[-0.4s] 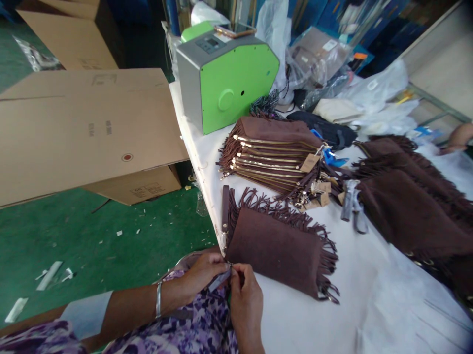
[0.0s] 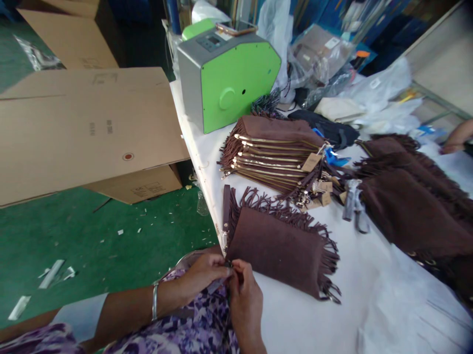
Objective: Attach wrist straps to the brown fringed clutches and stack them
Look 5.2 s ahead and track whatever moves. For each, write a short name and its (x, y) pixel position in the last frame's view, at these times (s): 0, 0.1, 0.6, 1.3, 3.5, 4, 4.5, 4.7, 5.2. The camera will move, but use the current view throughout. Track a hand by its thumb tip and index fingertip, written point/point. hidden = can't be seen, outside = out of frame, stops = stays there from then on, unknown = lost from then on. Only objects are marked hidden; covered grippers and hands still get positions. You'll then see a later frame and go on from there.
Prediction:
plastic-wrapped pull strap: (224, 272) (225, 271) (221, 278) (218, 281) hidden hidden (236, 293) (219, 278) (222, 275)
right hand: (236, 272)/(232, 266) (237, 273)/(233, 266) (236, 267)/(234, 265) (235, 275)/(227, 273) outside outside unknown

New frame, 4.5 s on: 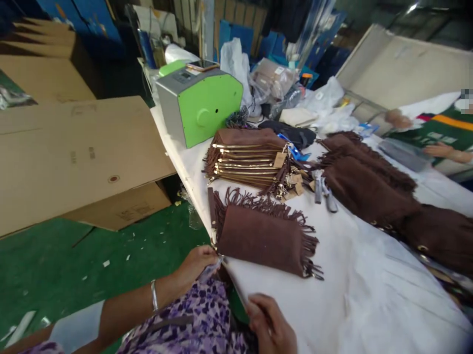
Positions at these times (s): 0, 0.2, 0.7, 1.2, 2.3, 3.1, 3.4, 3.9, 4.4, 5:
plastic-wrapped pull strap: (232, 278) (217, 271) (220, 272) (215, 283) (220, 286) (220, 285) (220, 282) stops

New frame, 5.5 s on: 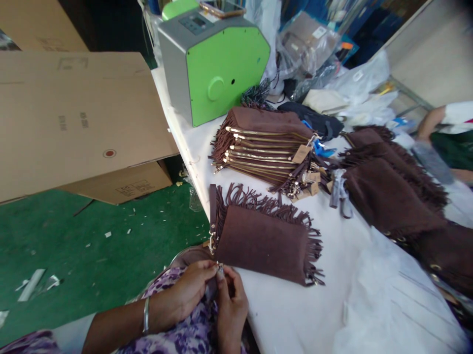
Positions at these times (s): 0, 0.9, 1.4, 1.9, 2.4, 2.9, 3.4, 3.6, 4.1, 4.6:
brown fringed clutch: (265, 242) (265, 242) (265, 242) (265, 242) (304, 226) (297, 217) stops
plastic-wrapped pull strap: (220, 276) (216, 279) (213, 279) (214, 275) (270, 251) stops
large translucent white plastic bag: (392, 298) (392, 298) (392, 298) (392, 298) (392, 298) (392, 298) (374, 351) outside outside outside
small clear plastic sleeve: hidden hidden hidden hidden hidden hidden hidden hidden outside (376, 341)
left hand: (222, 271)/(221, 271) (213, 268)/(217, 266) (215, 284)/(217, 290) (218, 292)/(216, 297) (233, 242)/(243, 232) unknown
right hand: (222, 276)/(222, 269) (224, 277)/(220, 268) (227, 267)/(224, 287) (229, 265)/(228, 286) (284, 246)/(282, 261) (257, 265)/(275, 253) outside outside outside outside

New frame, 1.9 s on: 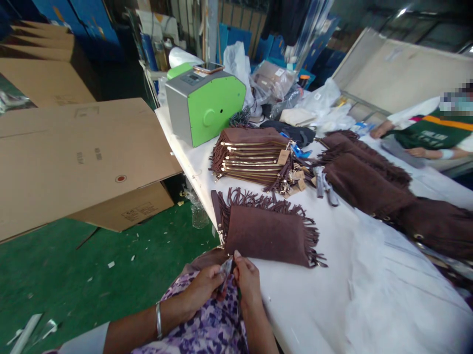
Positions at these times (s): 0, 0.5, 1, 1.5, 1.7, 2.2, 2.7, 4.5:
brown fringed clutch: (267, 233) (298, 215) (292, 211) stops
plastic-wrapped pull strap: (226, 268) (273, 240) stops
large translucent white plastic bag: (395, 285) (395, 285) (395, 285) (390, 331) outside outside outside (416, 347)
small clear plastic sleeve: hidden hidden hidden hidden hidden (412, 324) (384, 310) (351, 301)
left hand: (233, 274)/(231, 282) (239, 232)/(246, 224) unknown
right hand: (238, 252)/(240, 272) (282, 231)/(283, 245) (263, 252)/(276, 239) (443, 346)/(434, 326) outside outside outside (412, 347)/(404, 329)

